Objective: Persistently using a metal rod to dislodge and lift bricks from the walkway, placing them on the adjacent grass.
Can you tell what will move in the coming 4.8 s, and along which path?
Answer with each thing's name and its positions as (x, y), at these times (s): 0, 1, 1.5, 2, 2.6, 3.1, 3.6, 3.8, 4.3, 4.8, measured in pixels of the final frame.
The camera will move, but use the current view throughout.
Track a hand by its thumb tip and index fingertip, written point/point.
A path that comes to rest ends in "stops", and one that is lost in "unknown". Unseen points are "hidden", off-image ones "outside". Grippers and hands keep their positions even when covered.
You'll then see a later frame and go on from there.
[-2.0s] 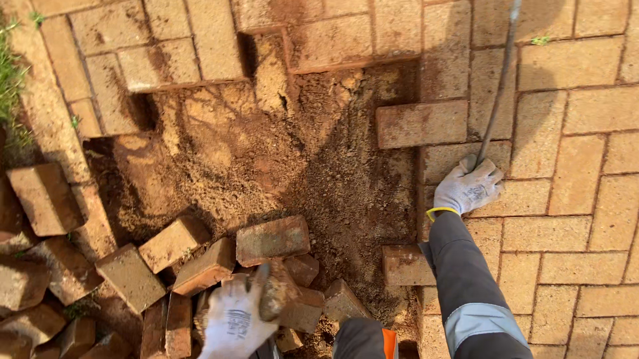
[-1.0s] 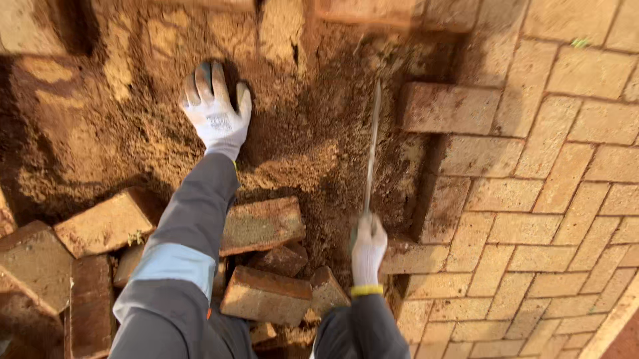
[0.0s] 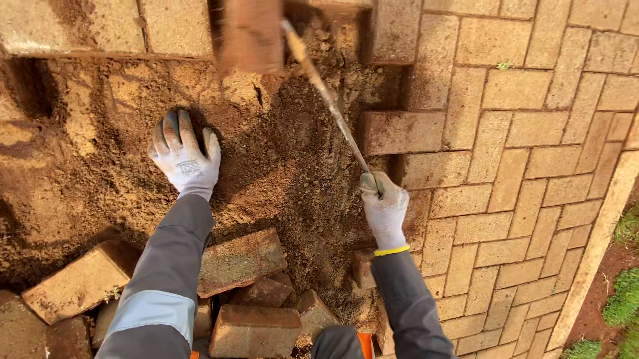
metal rod: (329, 105) (426, 41) (397, 13) (393, 18) (388, 17) (392, 10) outside (397, 6) (398, 135) (395, 129)
paving brick: (252, 35) (222, 50) (222, 50) (219, 45) (213, 70) (266, 105) (132, 258) (124, 292) stops
left hand: (209, 136)/(185, 117) (216, 128)/(189, 113) (208, 125)/(177, 105) (293, 90)/(253, 5) (253, 86)/(264, 10) (265, 91)/(249, 83) (116, 253)/(67, 260) (218, 242)/(190, 241) (234, 231)/(224, 237) (238, 229)/(225, 234)
right hand: (369, 180)/(366, 188) (436, 77)/(445, 64) (424, 89)/(436, 77) (423, 92)/(435, 79) (418, 91)/(429, 79) (420, 86)/(431, 75) (421, 79)/(431, 70) (429, 91)/(436, 81) (414, 191)/(402, 205) (403, 177)/(390, 193)

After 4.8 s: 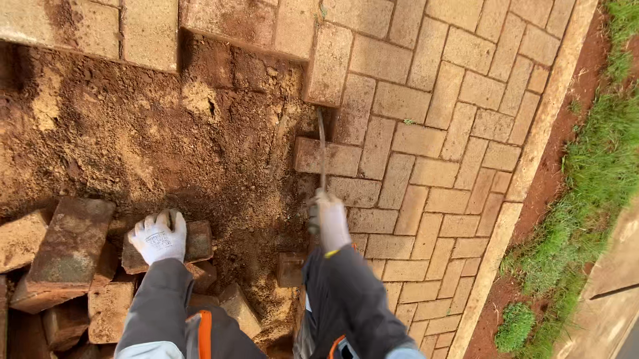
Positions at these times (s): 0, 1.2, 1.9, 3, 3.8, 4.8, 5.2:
metal rod: (323, 155) (325, 172) (244, 180) (203, 127) (193, 121) (167, 131) (169, 138)
paving brick: (150, 32) (150, 32) (150, 32) (150, 32) (150, 32) (150, 32) (183, 31)
right hand: (322, 193)/(311, 204) (323, 226)/(333, 221) (274, 223)/(265, 236) (225, 167)/(219, 183) (217, 173)/(206, 189) (191, 170)/(182, 181) (193, 164)/(185, 173)

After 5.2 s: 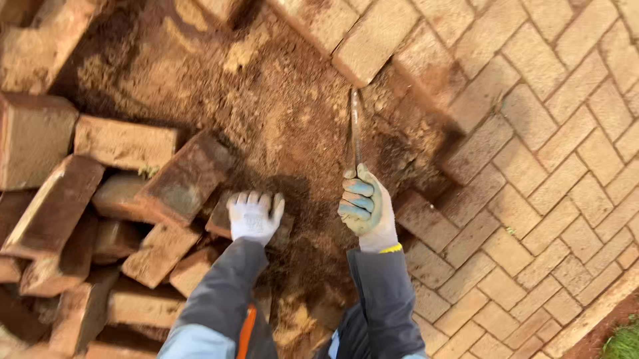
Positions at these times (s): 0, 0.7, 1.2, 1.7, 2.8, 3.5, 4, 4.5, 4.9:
metal rod: (355, 132) (382, 143) (404, 216) (428, 203) (385, 193) (362, 118) (375, 134) (515, 44) (519, 40)
paving brick: (250, 221) (260, 215) (287, 236) (306, 219) stops
paving brick: (375, 40) (351, 38) (351, 38) (351, 38) (351, 38) (351, 38) (361, 40) (344, 29) (341, 26)
left hand: (287, 197)/(275, 201) (298, 211)/(283, 186) (313, 241)/(300, 211) (300, 237)/(313, 209) (347, 204)/(338, 193) (303, 133)/(295, 146) (310, 113)/(294, 121) (385, 15)/(356, 37) (390, 10)/(366, 28)
right hand: (360, 164)/(351, 169) (395, 203)/(382, 212) (427, 280)/(419, 279) (450, 257)/(442, 262) (399, 244)/(400, 264) (362, 150)/(351, 162) (380, 180)/(374, 187) (503, 121)/(512, 121) (493, 120)/(514, 115)

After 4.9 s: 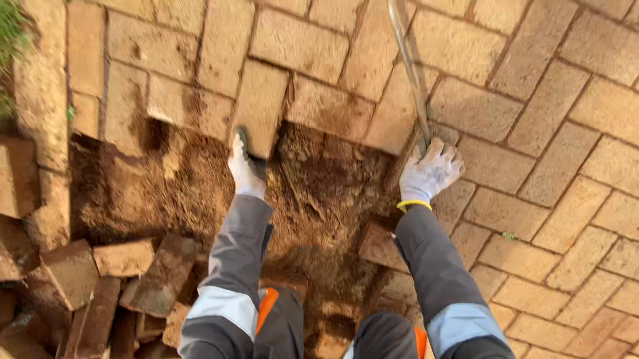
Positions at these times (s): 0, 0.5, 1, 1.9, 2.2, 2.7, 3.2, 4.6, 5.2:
metal rod: (410, 72) (403, 74) (403, 76) (403, 82) (404, 87) (406, 77) (407, 91) (376, 216) (278, 213)
paving brick: (259, 108) (277, 13) (259, 184) (223, 287) stops
paving brick: (190, 108) (190, 108) (190, 108) (181, 131) (197, 144) (224, 215) (92, 326) hidden (39, 324)
paving brick: (330, 109) (330, 109) (330, 109) (330, 109) (330, 109) (330, 109) (330, 109) (245, 186) (86, 300)
left hand: (237, 131)/(240, 137) (317, 48)/outside (273, 218)/(241, 168) (228, 176)/(224, 158) (223, 165)/(164, 125) (232, 246)/(195, 215) (145, 334)/(105, 314) (239, 190)/(227, 185) (135, 279)/(118, 275)
right hand: (417, 155)/(434, 148) (418, 146)/(428, 148) (419, 145)/(431, 146) (416, 147)/(431, 147) (416, 150)/(432, 149) (421, 147)/(431, 152) (419, 163)/(426, 162) (387, 269)/(386, 268) (320, 256)/(327, 263)

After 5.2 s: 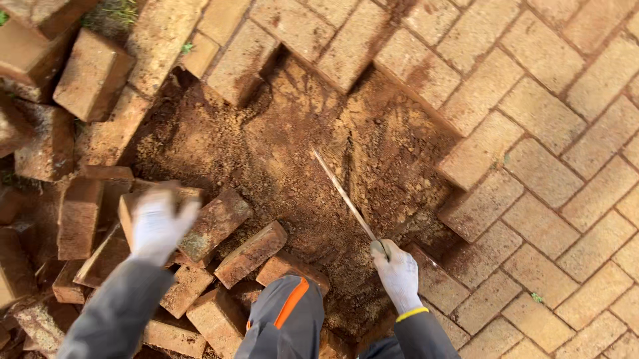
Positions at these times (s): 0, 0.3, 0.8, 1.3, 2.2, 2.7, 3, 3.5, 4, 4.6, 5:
metal rod: (346, 199) (315, 182) (303, 177) (279, 148) (352, 189) (348, 188) (348, 191) (257, 118) (273, 152) (257, 123) (279, 156)
paving brick: (145, 211) (136, 225) stops
paving brick: (243, 62) (243, 62) (243, 62) (243, 62) (271, 84) (221, 162) (110, 179) (174, 169) stops
small half brick: (199, 55) (199, 55) (199, 55) (199, 55) (199, 55) (199, 55) (199, 55) (199, 55) (199, 55) (199, 55) (195, 69)
left hand: (194, 211)/(175, 201) (242, 221)/(222, 196) (243, 219)/(225, 195) (241, 219)/(224, 196) (299, 119)/(256, 103) (220, 197)/(192, 150) (206, 221)/(192, 198) (231, 209)/(203, 178) (236, 215)/(209, 184) (239, 216)/(212, 184) (236, 219)/(214, 187)
right hand: (375, 253)/(378, 263) (343, 224)/(344, 234) (328, 216)/(328, 229) (296, 179)/(299, 190) (363, 250)/(361, 254) (363, 249)/(358, 257) (360, 244)/(356, 246) (281, 159)/(290, 171) (301, 202)/(305, 192) (281, 164)/(286, 174) (311, 202)/(309, 212)

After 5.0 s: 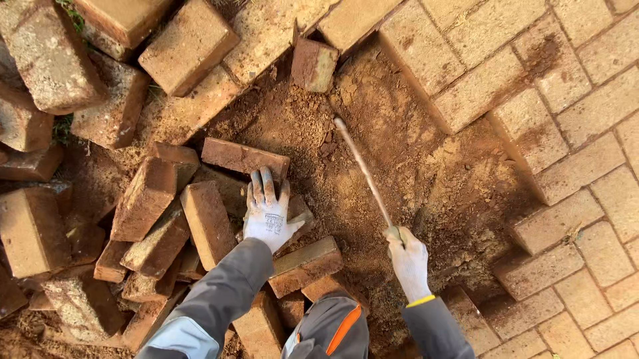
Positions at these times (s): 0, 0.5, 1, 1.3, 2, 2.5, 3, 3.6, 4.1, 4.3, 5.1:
metal rod: (364, 175) (366, 120) (365, 125) (368, 125) (428, 202) (431, 207) (427, 226) (431, 210) (400, 241) (418, 182) (439, 180)
right hand: (392, 233)/(385, 242) (375, 189)/(371, 190) (378, 180)/(377, 180) (382, 193)/(376, 196) (416, 251)/(403, 254) (423, 234)/(412, 241) (417, 283)/(413, 281) (426, 276)/(417, 274) (398, 299)/(386, 306) (406, 233)/(394, 236) (431, 226)/(410, 236)

